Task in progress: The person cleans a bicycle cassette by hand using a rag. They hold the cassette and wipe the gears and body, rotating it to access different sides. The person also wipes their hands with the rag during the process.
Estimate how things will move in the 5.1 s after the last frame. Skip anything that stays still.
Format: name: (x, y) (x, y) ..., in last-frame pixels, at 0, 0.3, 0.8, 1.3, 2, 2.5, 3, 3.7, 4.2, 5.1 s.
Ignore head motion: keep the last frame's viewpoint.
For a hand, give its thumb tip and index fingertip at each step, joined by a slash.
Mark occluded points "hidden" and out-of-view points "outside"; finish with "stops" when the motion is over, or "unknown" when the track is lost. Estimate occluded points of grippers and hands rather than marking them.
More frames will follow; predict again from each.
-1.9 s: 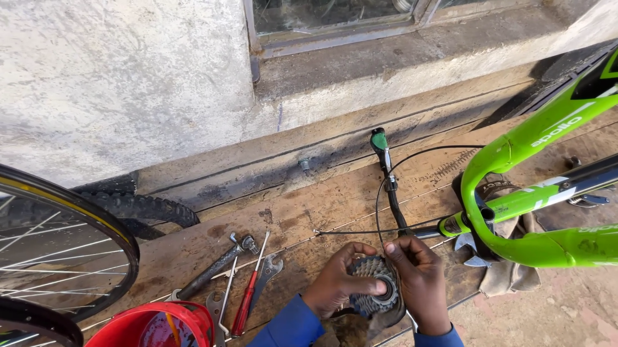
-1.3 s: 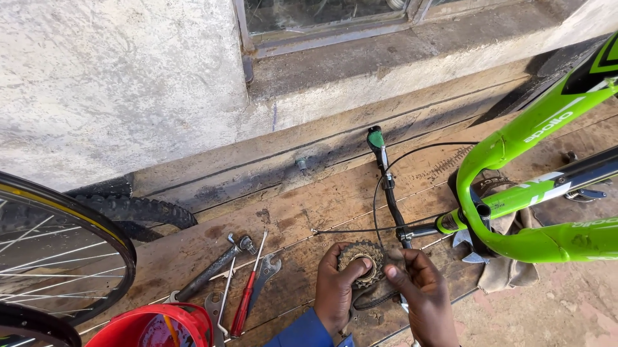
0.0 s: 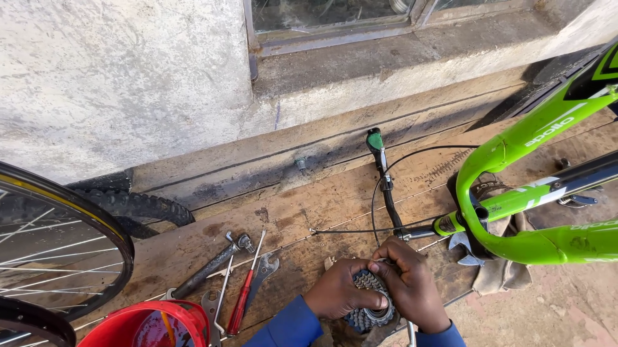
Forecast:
metal bicycle cassette: (370, 299) (375, 321) (339, 250) (320, 245) (339, 253) (359, 272) (365, 273) (345, 255) (314, 246) (310, 248)
dirty dark brown rag: (377, 334) (346, 333) (371, 286) (361, 270) (354, 287) (374, 289) (376, 292) (376, 272) (393, 277) (350, 282)
left hand: (385, 299)/(391, 282) (385, 326)/(385, 306) (343, 262)/(326, 245) (322, 252)/(305, 239) (337, 269)/(320, 252) (353, 285)/(336, 266) (354, 285)/(346, 270) (347, 263)/(335, 253) (326, 257)/(309, 240) (321, 249)/(304, 241)
right hand: (373, 260)/(376, 269) (367, 252)/(366, 260) (437, 234)/(436, 238) (377, 248)/(374, 218) (364, 272)/(374, 277) (381, 271)/(370, 271) (382, 272)/(377, 263) (377, 283)/(387, 253) (427, 261)/(411, 274) (349, 258)/(362, 265)

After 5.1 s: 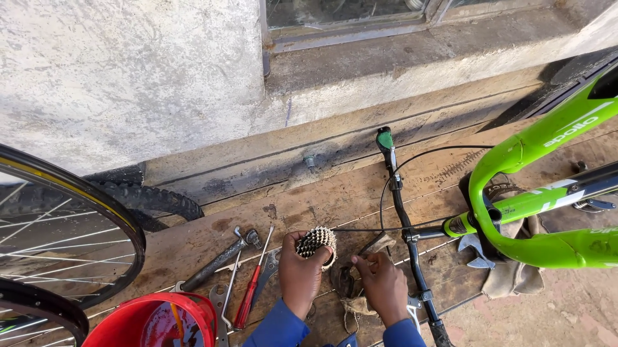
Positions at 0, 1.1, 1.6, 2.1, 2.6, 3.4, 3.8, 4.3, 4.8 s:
metal bicycle cassette: (317, 246) (358, 263) (352, 248) (357, 246) (357, 254) (366, 263) (361, 268) (359, 262) (371, 278)
dirty dark brown rag: (355, 281) (383, 300) (387, 295) (363, 294) (367, 303) (376, 299) (368, 305) (366, 294) (370, 311)
left hand: (328, 247)/(311, 239) (355, 268)/(349, 249) (342, 244)/(361, 254) (347, 248)/(352, 251) (352, 252)/(338, 267) (364, 259)/(348, 271) (364, 265)/(354, 267) (363, 258)/(360, 245) (377, 280)/(372, 253)
right hand: (355, 257)/(368, 264) (379, 270)/(381, 272) (386, 282)/(383, 276) (361, 302)/(362, 295) (375, 282)/(378, 286) (394, 267)/(399, 272) (390, 261)/(389, 272) (390, 253)/(388, 258) (395, 248)/(392, 253)

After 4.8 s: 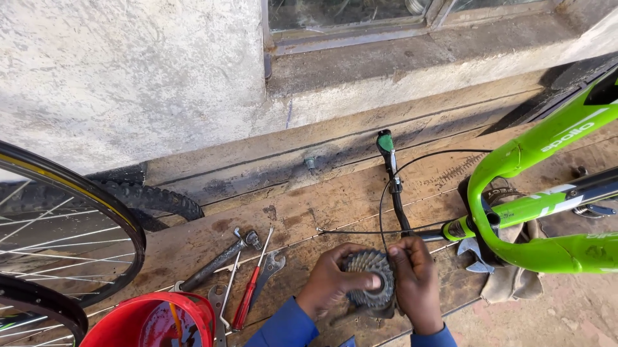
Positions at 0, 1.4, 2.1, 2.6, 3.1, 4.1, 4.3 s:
metal bicycle cassette: (370, 280) (347, 276) (354, 259) (352, 260) (376, 242) (355, 273) (351, 277)
dirty dark brown rag: (369, 312) (349, 305) (359, 290) (357, 291) (370, 277) (355, 304) (351, 307)
left hand: (376, 281)/(372, 255) (356, 250)/(354, 256) (358, 256)/(353, 245) (355, 255)/(333, 231) (347, 242)/(336, 251) (367, 264)/(348, 239) (363, 272)/(348, 243)
right hand: (394, 250)/(392, 255) (371, 260)/(377, 266) (384, 252)/(387, 261) (376, 250)/(378, 258) (411, 247)/(411, 253) (375, 254)/(379, 260) (371, 258)/(374, 265)

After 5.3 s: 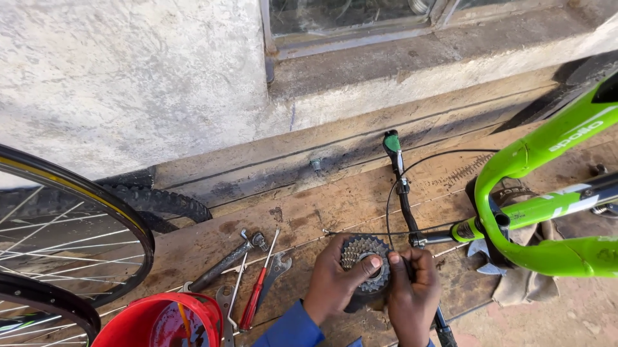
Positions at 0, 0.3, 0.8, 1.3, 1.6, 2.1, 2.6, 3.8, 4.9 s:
metal bicycle cassette: (366, 263) (372, 298) (357, 254) (361, 250) (360, 249) (370, 257) stops
dirty dark brown rag: (369, 300) (391, 323) (405, 267) (419, 266) (406, 274) (397, 278) (408, 281) (398, 307) (385, 313)
left hand: (378, 259)/(364, 244) (391, 300)/(393, 266) (360, 263)/(360, 242) (364, 261)/(361, 232) (367, 260)/(358, 230) (372, 269)/(370, 238) (378, 270)/(365, 243) (368, 255)/(357, 230) (358, 249)/(348, 251)
right hand: (394, 257)/(395, 262) (366, 260)/(375, 265) (441, 253)/(450, 251) (453, 254)/(461, 259) (411, 270)/(411, 260) (399, 268)/(398, 261) (400, 266)/(400, 264) (394, 273)/(401, 280) (381, 290)/(388, 298)

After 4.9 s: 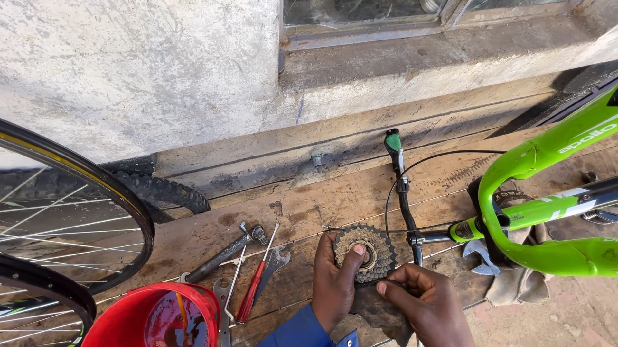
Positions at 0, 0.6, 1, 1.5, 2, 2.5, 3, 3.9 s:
metal bicycle cassette: (364, 254) (368, 257) (368, 264) (365, 259) (371, 266) (368, 278) (367, 264) (366, 273)
left hand: (357, 245)/(346, 247) (368, 254)/(350, 245) (371, 258)/(358, 246) (365, 256)/(353, 248) (373, 264)/(357, 237) (372, 279)/(373, 263) (374, 259)/(370, 241) (383, 263)/(371, 227)
right hand: (379, 285)/(385, 293) (391, 278)/(396, 290) (398, 271)/(407, 287) (386, 281)/(392, 294) (396, 271)/(404, 285) (391, 268)/(392, 271) (394, 266)/(397, 265) (394, 257)/(392, 263)

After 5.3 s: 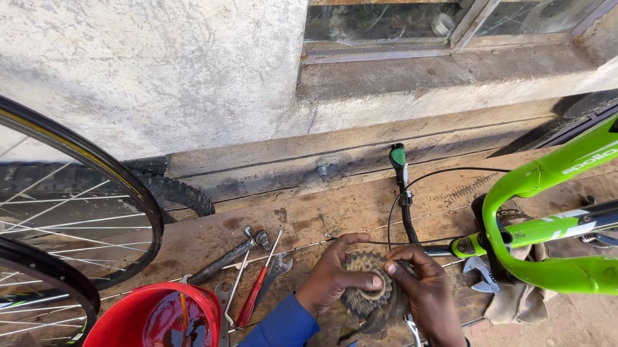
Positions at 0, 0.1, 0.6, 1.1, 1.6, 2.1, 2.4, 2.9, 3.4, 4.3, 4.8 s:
metal bicycle cassette: (368, 283) (368, 268) (384, 290) (381, 260) (389, 273) (382, 274) (383, 279) (380, 300) (376, 259) (378, 285) (378, 291)
dirty dark brown rag: (382, 316) (377, 303) (400, 326) (383, 296) (396, 310) (389, 308) (387, 311) (402, 336) (393, 292) (384, 314) (384, 323)
left hand: (375, 277)/(370, 240) (377, 264)/(361, 237) (394, 286)/(390, 268) (388, 264)/(374, 238) (394, 268)/(391, 249) (389, 270)/(390, 255) (389, 275)/(392, 251) (390, 302)/(403, 265) (381, 253)/(368, 232) (388, 285)/(391, 261) (384, 294)/(384, 253)
right hand: (388, 267)/(387, 263) (394, 261)/(396, 256) (397, 261)/(396, 260) (408, 259)/(415, 258) (417, 259)/(418, 259) (413, 258)/(408, 264) (411, 256)/(405, 260) (396, 263)/(393, 262) (409, 263)/(412, 251) (401, 271)/(398, 270) (389, 271)/(386, 262)

